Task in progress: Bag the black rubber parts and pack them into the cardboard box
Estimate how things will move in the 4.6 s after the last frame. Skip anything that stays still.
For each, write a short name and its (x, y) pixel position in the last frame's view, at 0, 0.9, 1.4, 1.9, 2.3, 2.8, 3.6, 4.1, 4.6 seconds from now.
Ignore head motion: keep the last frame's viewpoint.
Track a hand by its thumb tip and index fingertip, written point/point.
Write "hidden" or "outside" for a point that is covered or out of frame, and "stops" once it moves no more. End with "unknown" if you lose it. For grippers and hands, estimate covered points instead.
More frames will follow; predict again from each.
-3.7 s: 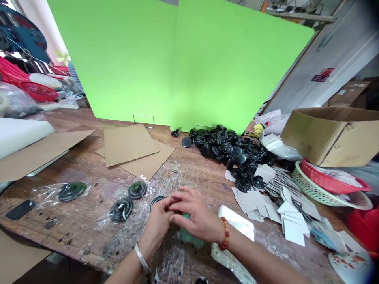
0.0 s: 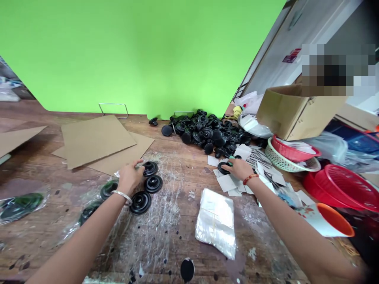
green cloth: hidden (171, 199) (200, 175) (208, 172) (186, 187) (173, 194) (221, 174) (166, 206) (173, 198)
black rubber disc: (224, 167) (159, 189) (169, 203) (172, 203) (172, 203) (172, 203) (172, 203) hidden hidden
black rubber disc: hidden hidden hidden (201, 155) (177, 200) (168, 184) (168, 181) stops
black rubber disc: hidden hidden hidden hidden hidden hidden (206, 160) (191, 176) (163, 205)
left hand: (144, 166)/(143, 161) (164, 198)/(154, 179) (159, 208)/(167, 190) (162, 193)/(159, 179) (181, 210)/(176, 194) (168, 189)/(165, 188) (179, 185)/(174, 167) (180, 209)/(182, 203) (167, 206)/(169, 204)
right hand: (224, 163)/(230, 164) (171, 204)/(170, 187) (195, 155)/(200, 159) (200, 156)/(201, 158) (176, 196)/(171, 187) (174, 213)/(166, 195) (211, 162)/(207, 161) (171, 207)/(162, 204) (163, 214)/(162, 193)

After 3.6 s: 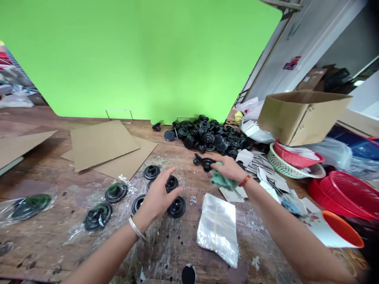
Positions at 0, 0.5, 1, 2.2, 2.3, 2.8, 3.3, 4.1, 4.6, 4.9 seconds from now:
green cloth: (223, 178) (168, 208) (175, 201) (204, 162) (205, 166) (179, 188) (172, 211) (186, 206) (153, 227) (172, 210)
black rubber disc: (139, 204) (139, 204) (139, 204) (139, 204) (139, 204) (139, 204) (139, 204) (139, 204) (143, 205) (121, 210)
black rubber disc: (176, 207) hidden hidden (175, 206) (175, 205) hidden hidden (159, 211) stops
black rubber disc: (208, 164) (192, 180) (161, 210) (176, 191) stops
black rubber disc: (198, 160) (198, 160) (198, 160) (196, 160) (196, 158) (161, 205) (159, 218) (174, 212) (145, 234) (142, 242)
left hand: (181, 188)/(176, 170) (182, 212)/(184, 206) (169, 209)/(171, 207) (175, 219)/(179, 215) (177, 218)/(180, 215) (179, 211)/(176, 201) (172, 215)/(173, 212) (116, 212)/(112, 203) (143, 210)/(145, 197) (122, 211)/(122, 200)
right hand: (212, 166)/(208, 166) (173, 210)/(164, 207) (165, 217)/(164, 195) (196, 160)/(202, 160) (197, 159)/(202, 158) (167, 204)/(162, 193) (166, 210)/(162, 199) (172, 202)/(173, 201) (148, 244)/(144, 229) (173, 218)/(164, 217)

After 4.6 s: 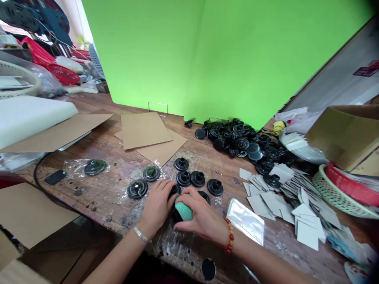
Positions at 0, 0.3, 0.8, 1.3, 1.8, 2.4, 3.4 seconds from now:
green cloth: (184, 211) (203, 202) (217, 209) (233, 211) (244, 208) (262, 205) (239, 154)
black rubber disc: (175, 190) (156, 189) (149, 189) stops
black rubber disc: (184, 177) (184, 177) (184, 177) (186, 179) (180, 177) (172, 174) (172, 174)
black rubber disc: (198, 178) (198, 178) (198, 178) (198, 178) (198, 178) (187, 172) (187, 172)
black rubber disc: (178, 215) (174, 220) (174, 219) (169, 202) (165, 189) stops
left hand: (173, 194)/(177, 184) (157, 189)/(157, 181) (173, 216)/(173, 198) (187, 183)/(190, 171) (198, 175)/(197, 161) (222, 196)/(224, 184) (208, 209)/(208, 203)
right hand: (178, 224)/(176, 210) (202, 209)/(195, 205) (215, 213)/(210, 207) (228, 212)/(224, 206) (238, 207)/(234, 199) (258, 195)/(253, 190) (235, 155)/(233, 149)

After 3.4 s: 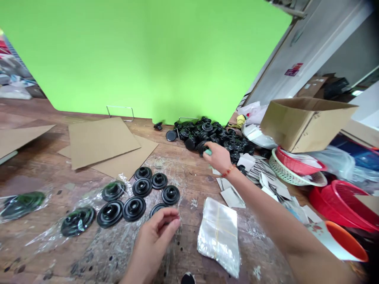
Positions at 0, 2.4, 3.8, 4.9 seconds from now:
green cloth: (208, 152) (185, 187) hidden (238, 182)
black rubber disc: (202, 148) hidden (172, 239) (184, 213)
left hand: (180, 221)/(181, 213) (179, 226)/(176, 210) (156, 264)/(161, 241) (150, 264)/(149, 237)
right hand: (205, 154)/(203, 149) (178, 231)/(165, 214) unknown

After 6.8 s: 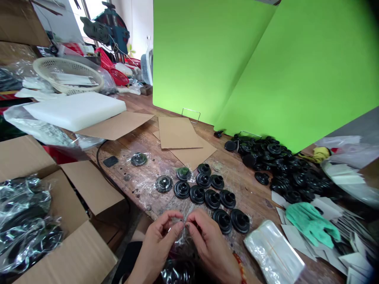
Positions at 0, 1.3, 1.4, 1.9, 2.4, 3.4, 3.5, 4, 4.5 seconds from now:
black rubber disc: (182, 189) (189, 216) (192, 220) (191, 227) (184, 217) (177, 193) stops
clear plastic bag: (181, 248) (184, 240) (188, 246) (194, 237) (188, 226) (177, 194) stops
clear plastic bag: hidden hidden hidden hidden hidden (243, 246) (212, 266) (202, 239) (201, 242)
left hand: (184, 222)/(182, 222) (188, 215)/(185, 217) (190, 214)/(187, 218) (193, 218)/(188, 223) (184, 206)/(181, 207) (233, 234)/(234, 227) (232, 239)/(228, 230) (203, 223)/(196, 233) (183, 214)/(187, 233)
right hand: (188, 223)/(186, 232) (191, 210)/(199, 212) (192, 210)/(196, 216) (203, 214)/(204, 221) (203, 214)/(200, 210) (237, 276)/(228, 272) (216, 282)/(210, 279) (207, 224)/(206, 238) (207, 207)/(213, 237)

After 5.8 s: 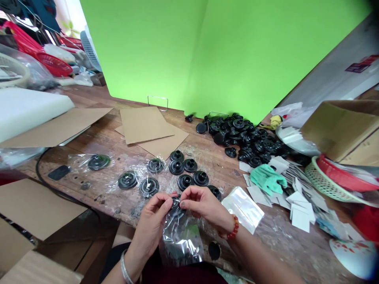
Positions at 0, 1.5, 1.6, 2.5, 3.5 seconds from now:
black rubber disc: (175, 207) (170, 208) (169, 211) (161, 181) (162, 172)
clear plastic bag: (181, 235) (170, 212) (169, 214) (162, 183) (162, 174)
right hand: (179, 205)/(182, 204) (181, 207)/(179, 207) (180, 210)/(180, 210) (234, 203)/(233, 205) (193, 215)/(190, 199)

